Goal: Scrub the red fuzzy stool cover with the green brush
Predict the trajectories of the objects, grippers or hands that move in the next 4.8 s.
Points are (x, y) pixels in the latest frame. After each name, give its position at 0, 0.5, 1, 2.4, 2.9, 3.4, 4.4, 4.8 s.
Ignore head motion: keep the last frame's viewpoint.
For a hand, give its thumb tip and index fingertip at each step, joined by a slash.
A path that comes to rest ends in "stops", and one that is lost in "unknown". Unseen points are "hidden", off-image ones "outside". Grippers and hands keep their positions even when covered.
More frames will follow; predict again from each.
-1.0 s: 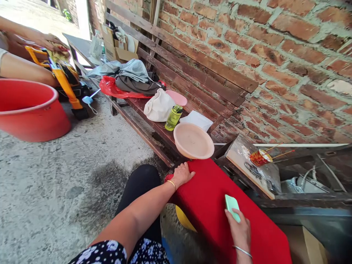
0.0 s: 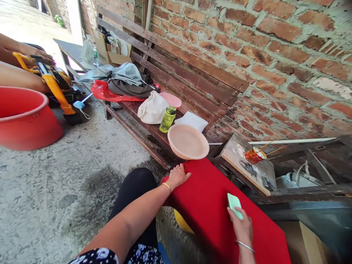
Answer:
green scrub brush: (235, 206) (227, 195) (258, 235) (193, 194) (236, 238) (207, 216) (206, 213) (232, 236)
right hand: (230, 206)/(232, 208) (222, 197)/(225, 197) (253, 230)/(252, 234) (191, 201)/(193, 197) (227, 236)/(231, 234) (203, 222)/(207, 217) (204, 220)/(206, 214) (229, 240)/(230, 237)

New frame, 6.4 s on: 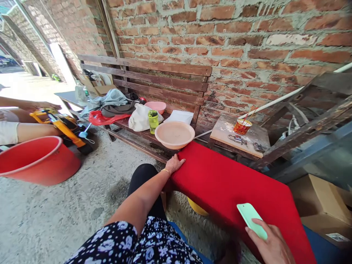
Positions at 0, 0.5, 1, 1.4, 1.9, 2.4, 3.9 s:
green scrub brush: (252, 221) (196, 188) (206, 183) (198, 150) (227, 157) (261, 172) (229, 164)
right hand: (250, 226)/(251, 220) (196, 195)/(195, 190) (205, 188)/(206, 185) (194, 152)/(198, 152) (225, 160)/(227, 160) (256, 171)/(257, 175) (225, 166)/(228, 167)

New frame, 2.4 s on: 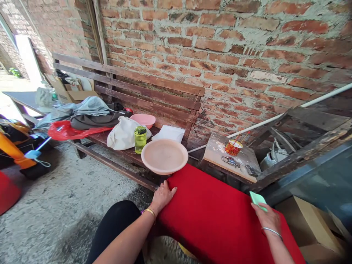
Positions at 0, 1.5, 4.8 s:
green scrub brush: (259, 201) (225, 190) (294, 261)
right hand: (254, 200)/(255, 205) (222, 194)/(224, 193) outside

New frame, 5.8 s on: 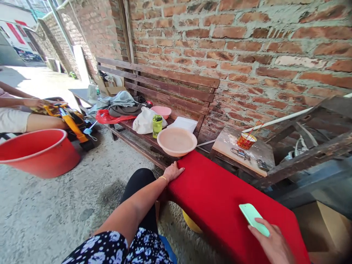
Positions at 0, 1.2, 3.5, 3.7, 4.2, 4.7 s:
green scrub brush: (254, 219) (271, 235) (249, 230) (195, 185) (242, 209) (246, 209)
right hand: (253, 224)/(255, 221) (257, 231)/(259, 230) (249, 235)/(251, 230) (196, 194)/(196, 188) (240, 211)/(242, 211) (235, 207)/(237, 205)

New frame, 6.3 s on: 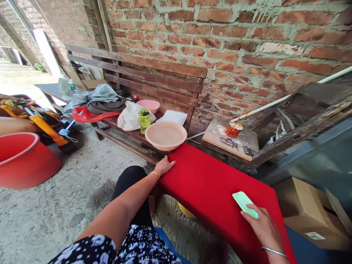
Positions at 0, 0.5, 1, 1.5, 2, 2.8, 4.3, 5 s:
green scrub brush: (245, 205) (247, 215) (269, 232) (283, 244) (271, 218) (235, 193) (194, 150) (186, 156)
right hand: (246, 210)/(248, 207) (253, 225)/(251, 217) (272, 242)/(269, 233) (289, 258)/(284, 246) (270, 225)/(271, 220) (233, 196)/(235, 194) (193, 154)/(195, 152) (187, 161)/(188, 158)

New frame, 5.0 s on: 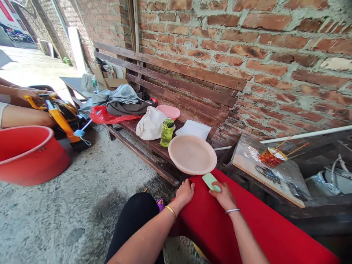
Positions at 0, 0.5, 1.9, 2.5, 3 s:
green scrub brush: (212, 183) (202, 194) (200, 214) (189, 221) (238, 253)
right hand: (213, 191)/(213, 185) (207, 206)/(205, 197) (201, 228)/(200, 220) (194, 236)/(190, 226) outside/(237, 260)

